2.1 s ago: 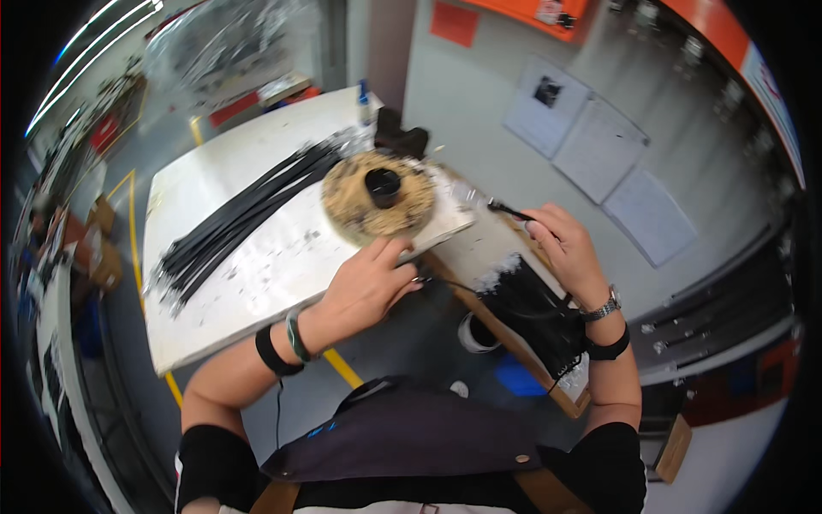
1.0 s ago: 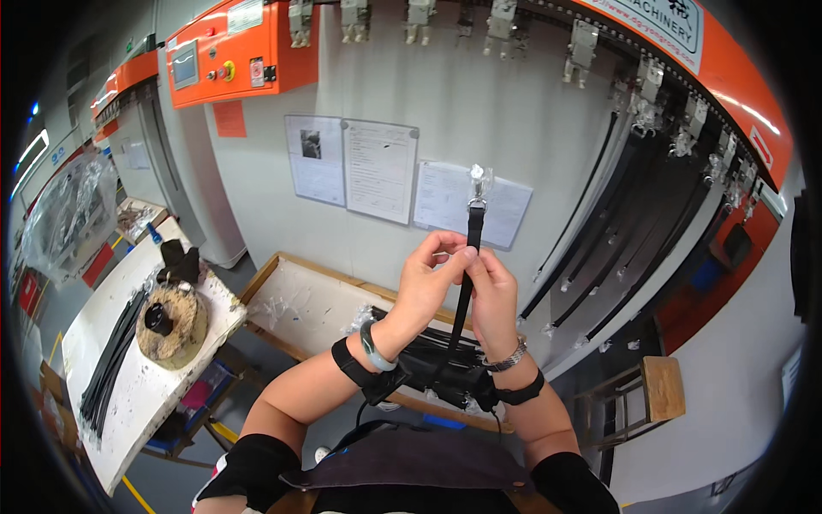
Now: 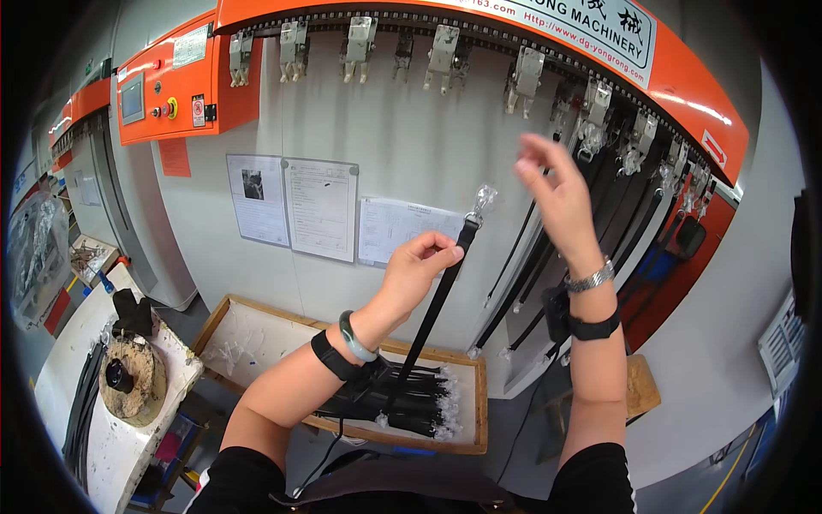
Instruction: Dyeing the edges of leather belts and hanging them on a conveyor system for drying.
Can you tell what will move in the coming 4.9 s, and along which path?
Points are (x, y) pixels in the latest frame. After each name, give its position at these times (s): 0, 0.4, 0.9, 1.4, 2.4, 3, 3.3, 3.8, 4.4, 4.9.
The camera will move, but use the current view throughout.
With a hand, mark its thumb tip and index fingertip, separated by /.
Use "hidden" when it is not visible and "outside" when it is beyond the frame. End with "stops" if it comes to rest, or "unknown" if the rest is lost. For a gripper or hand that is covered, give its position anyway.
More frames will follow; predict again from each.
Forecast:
black leather strap with metal clasps: (437, 302) (452, 265) (462, 238) (467, 237) hidden hidden hidden hidden hidden hidden
black leather strap with metal clasps: hidden hidden hidden hidden hidden hidden (82, 411) (81, 407) (67, 397) hidden
left hand: (457, 252)/(456, 254) (479, 193)/(478, 198) (492, 159)/(491, 164) (499, 154)/(496, 159) (173, 355)/(172, 355) (79, 432)/(77, 428) (85, 430)/(83, 429) (87, 430)/(84, 424) (71, 410)/(71, 407) unknown
right hand: (522, 169)/(524, 143) (531, 64)/(523, 75) (531, 59)/(523, 75) (517, 94)/(523, 73) (293, 336)/(285, 324) (154, 399)/(151, 395) (137, 400)/(134, 397) (115, 424)/(113, 424) (111, 452)/(112, 451) unknown

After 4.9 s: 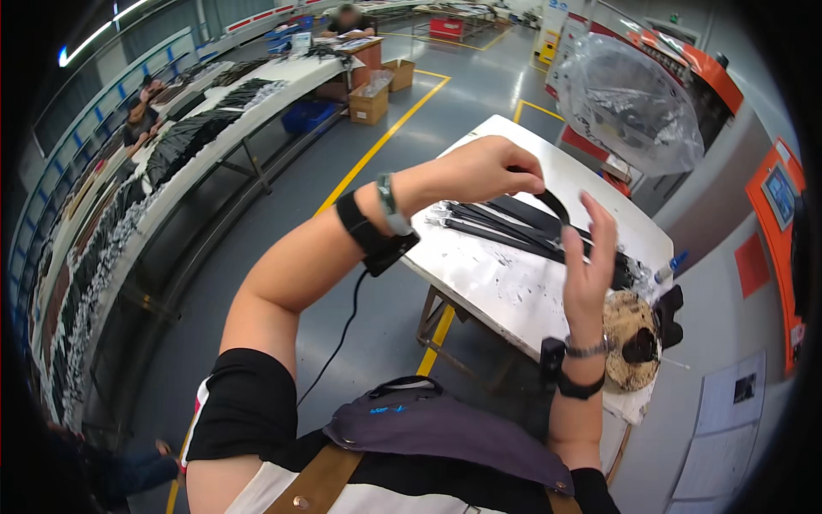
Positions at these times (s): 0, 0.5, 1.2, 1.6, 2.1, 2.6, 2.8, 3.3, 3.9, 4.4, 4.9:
black leather strap with metal clasps: (545, 195) (528, 232) (558, 273) (707, 417) (718, 443) (682, 461) (667, 440) (647, 448) (661, 443) (672, 449) (671, 449)
thin dye applicator stick: (670, 362) (670, 362) (670, 362) (670, 362) (670, 362) (670, 362) (670, 362) (671, 351) (680, 373) (670, 394) (659, 416)
left hand: (538, 187)/(532, 188) (420, 215)/(424, 204) (419, 169)/(444, 168) (549, 385)/(589, 397) (613, 468)/(618, 464) (597, 444)/(598, 436) (591, 425)/(590, 417) (578, 417)/(574, 408) (589, 410)/(587, 402) (602, 419)/(604, 412) (601, 421)/(603, 414)
right hand: (573, 228)/(582, 203) (601, 286)/(591, 281) (601, 407)/(600, 387) (701, 462)/(711, 444) (691, 467)/(702, 456) (680, 472)/(682, 462) (668, 453)/(667, 443) (691, 349)/(677, 349) (717, 381)/(706, 382) unknown

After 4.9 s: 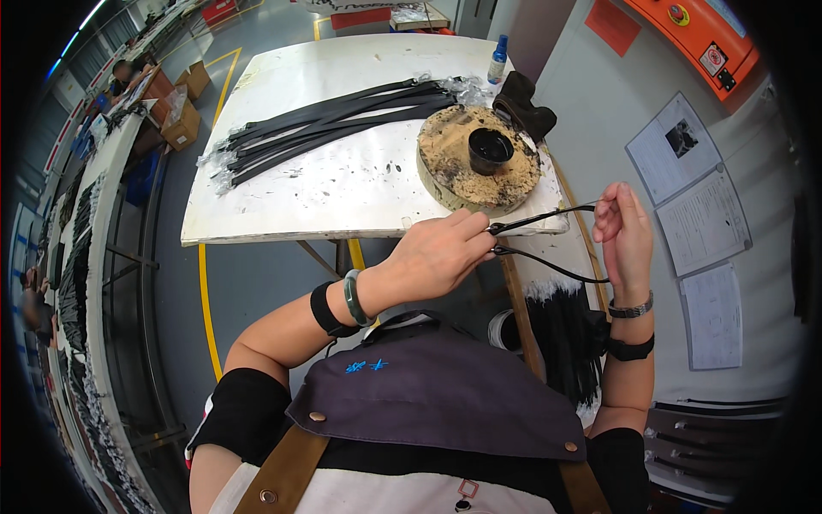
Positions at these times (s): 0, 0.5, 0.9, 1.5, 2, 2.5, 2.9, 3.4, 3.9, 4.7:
black leather strap with metal clasps: (610, 240) (613, 245) (613, 243) (576, 252) (611, 212) (624, 212) (622, 204) (621, 206) (619, 205) (600, 222)
thin dye applicator stick: (563, 211) (566, 208) (567, 205) (531, 141) (574, 206) (579, 232) (575, 229) (577, 229) (583, 229) (582, 182)
left hand: (487, 257)/(482, 247) (484, 258)/(479, 248) (482, 255)/(478, 247) (463, 265)/(453, 260) (490, 240)/(478, 237) (502, 240)/(489, 238) (499, 239)/(484, 237) (496, 237)/(481, 235) (496, 236)/(481, 234) (486, 245)/(471, 257)
right hand: (628, 185)/(607, 196) (629, 183)/(610, 194) (637, 180)/(617, 189) (570, 118)/(554, 130) (647, 187)/(629, 194) (649, 225)/(628, 232) (643, 224)/(620, 230) (646, 224)/(623, 230) (652, 226)/(630, 231) (654, 177)/(631, 180)

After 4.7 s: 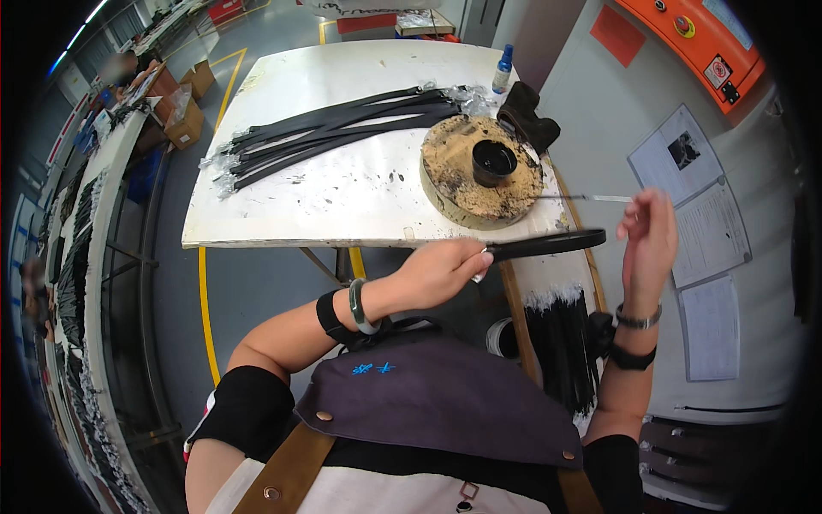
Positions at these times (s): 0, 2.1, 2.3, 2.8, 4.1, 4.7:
black leather strap with metal clasps: (601, 236) (590, 230) (589, 229) (587, 226) (580, 231) (593, 190)
thin dye applicator stick: (584, 197) (544, 217) (542, 218) (540, 218) (536, 149) (555, 212)
left hand: (487, 258)/(472, 269) (465, 257)/(446, 277) unknown
right hand: (656, 193)/(633, 195) (593, 177)/(577, 196) unknown

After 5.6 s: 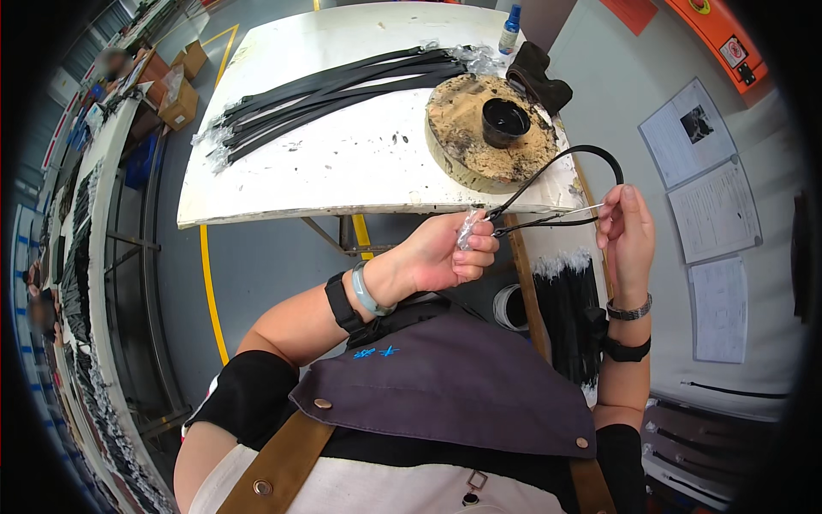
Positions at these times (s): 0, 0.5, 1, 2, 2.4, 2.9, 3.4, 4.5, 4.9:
black leather strap with metal clasps: (614, 163) hidden hidden (594, 178) (591, 169) (628, 210) (641, 231) (706, 360) (709, 374)
thin dye applicator stick: (568, 213) (574, 212) (572, 215) (548, 108) (556, 106) stops
right hand: (632, 188)/(610, 200) (641, 191)/(617, 202) (641, 194)/(617, 205) (597, 82)/(580, 92) (582, 163)/(584, 146) (582, 257)/(581, 251) (602, 277)/(600, 274) (745, 352)/(740, 340) (734, 362)/(731, 355)

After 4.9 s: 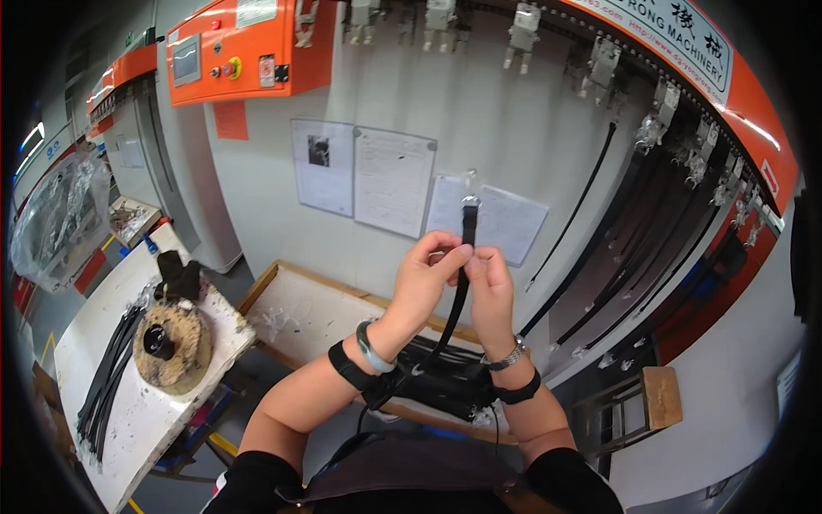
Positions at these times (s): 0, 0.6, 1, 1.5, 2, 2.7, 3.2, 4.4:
black leather strap with metal clasps: (459, 302) (478, 288) (486, 268) (519, 234) (541, 220) (526, 219) hidden hidden
left hand: (466, 251)/(463, 249) (501, 247)/(493, 245) (515, 217)/(508, 217) (559, 169)/(551, 171) (575, 154)/(567, 155) (506, 202)/(502, 199) (156, 383)/(160, 380) unknown
right hand: (470, 259)/(463, 259) (524, 187)/(524, 174) (591, 125)/(596, 104) (601, 50)/(597, 66) (597, 55)/(592, 67) (569, 147)/(588, 112) (335, 290)/(334, 303) (85, 415)/(78, 401)

